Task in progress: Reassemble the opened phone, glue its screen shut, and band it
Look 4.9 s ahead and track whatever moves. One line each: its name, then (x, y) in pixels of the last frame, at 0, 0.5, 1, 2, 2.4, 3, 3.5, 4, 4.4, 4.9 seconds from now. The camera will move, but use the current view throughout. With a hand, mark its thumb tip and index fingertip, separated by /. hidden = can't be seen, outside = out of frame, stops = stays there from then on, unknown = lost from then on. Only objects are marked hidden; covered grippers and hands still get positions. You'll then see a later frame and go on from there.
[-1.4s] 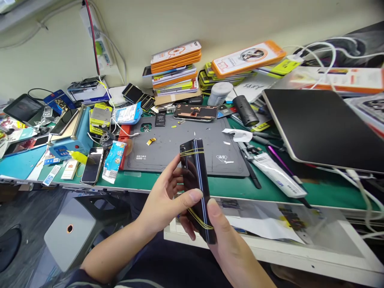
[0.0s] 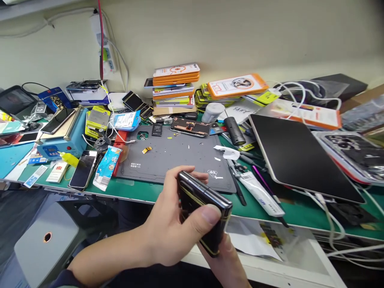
dark phones banded together: (203, 212) (194, 206) (199, 210) (165, 218) (167, 222) (171, 214) (172, 201) (174, 198) (173, 196) (165, 203)
left hand: (216, 210)/(194, 170) (217, 219)/(191, 174) (199, 192)/(195, 178) (150, 208)/(194, 195) (155, 204)/(196, 214) (179, 200)/(196, 214) (166, 170)/(189, 197) (172, 168)/(190, 185) (170, 166)/(189, 183) (161, 168)/(194, 181)
right hand: (215, 226)/(184, 215) (211, 231)/(177, 210) (204, 224)/(179, 212) (210, 191)/(207, 181) (176, 177)/(171, 180) (180, 172)/(169, 177) (180, 164)/(174, 162) (172, 197)/(181, 168) (170, 189)/(176, 169) (192, 166)/(187, 164)

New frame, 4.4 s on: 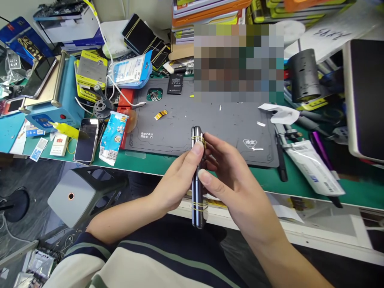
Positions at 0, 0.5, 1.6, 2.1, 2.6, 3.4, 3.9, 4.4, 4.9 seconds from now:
dark phones banded together: (198, 177) (183, 181) (212, 193) (215, 196) (233, 169) (206, 187) (211, 190) (234, 235) (219, 223)
left hand: (200, 139)/(220, 159) (179, 139)/(225, 155) unknown
right hand: (197, 170)/(202, 139) (242, 137)/(222, 133) (243, 171)/(229, 157) (247, 187)/(237, 173) (256, 188)/(246, 144) (259, 159)/(225, 164) (259, 168)/(227, 151) (259, 183)/(216, 157) unknown

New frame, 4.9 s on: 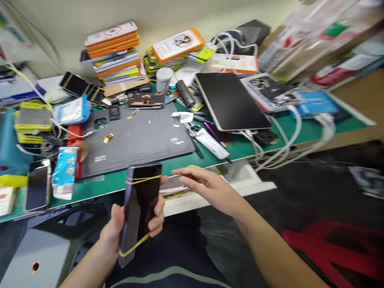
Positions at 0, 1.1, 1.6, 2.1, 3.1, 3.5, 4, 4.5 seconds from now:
dark phones banded together: (140, 211) (170, 247) (153, 265) (147, 271) (149, 273) (145, 274) (142, 273) (155, 260)
white paper sheet: (183, 186) (208, 206) (205, 217) (196, 216) (202, 204) (203, 204) (200, 197) (208, 198)
left hand: (125, 200)/(168, 184) (174, 232)/(171, 229) (147, 247)/(158, 237) (141, 258)/(151, 249) (145, 256)/(149, 239) (139, 249)/(148, 238) (134, 250)/(145, 238) (166, 261)/(162, 218)

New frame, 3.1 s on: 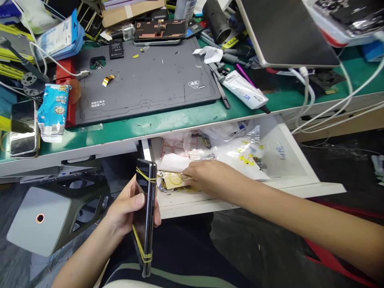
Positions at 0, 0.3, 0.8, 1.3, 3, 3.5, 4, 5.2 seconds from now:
dark phones banded together: (145, 216) (140, 217) (136, 214) (155, 193) (159, 207) (124, 209) (120, 193) (147, 175)
yellow rubber band: hidden hidden hidden (184, 143) (150, 205) (148, 174) (171, 136) (168, 135)
white paper sheet: (210, 162) (211, 163) (208, 156) (225, 135) stops
left hand: (141, 197)/(147, 186) (134, 188)/(146, 186) (126, 183)/(142, 183) (175, 187)/(167, 152) unknown
right hand: (187, 184)/(188, 177) (178, 189)/(178, 182) (173, 186)/(173, 179) (186, 136)/(192, 153) (188, 151)/(154, 140) (200, 142)/(171, 149) (205, 37)/(254, 66) (174, 14)/(179, 42)

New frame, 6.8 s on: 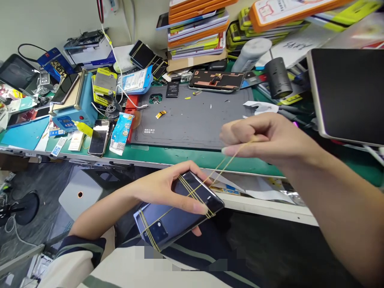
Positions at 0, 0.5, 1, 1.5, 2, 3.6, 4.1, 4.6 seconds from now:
dark phones banded together: (178, 211) (179, 205) (181, 195) (180, 192) (167, 155) hidden (208, 175) (230, 189)
yellow rubber band: (204, 182) (196, 166) (192, 159) (193, 152) (168, 140) hidden (206, 172) (224, 181)
left hand: (212, 214)/(205, 185) (212, 201)/(202, 172) (214, 195)/(206, 143) (208, 186)/(193, 162) (174, 125)/(160, 125) (159, 156)/(171, 162) (184, 142)/(244, 191) (203, 147)/(268, 188)
right hand: (219, 147)/(264, 141) (215, 91)/(215, 99) (203, 81)/(210, 91) (216, 69)/(222, 81) (182, 196)/(184, 176) unknown

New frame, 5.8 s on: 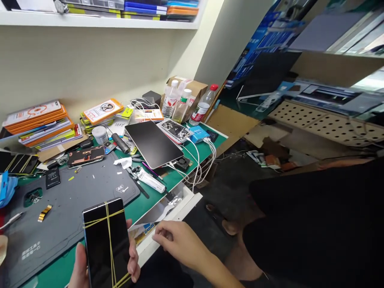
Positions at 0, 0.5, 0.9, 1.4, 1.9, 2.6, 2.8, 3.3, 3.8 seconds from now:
dark phones banded together: hidden (107, 255) outside outside (38, 267) (63, 253) (69, 249) (103, 240) (151, 240)
yellow rubber band: hidden (107, 254) outside outside (40, 266) (64, 252) (69, 249) (103, 240) hidden
white drawer: (162, 224) (153, 227) (146, 230) (134, 234) stops

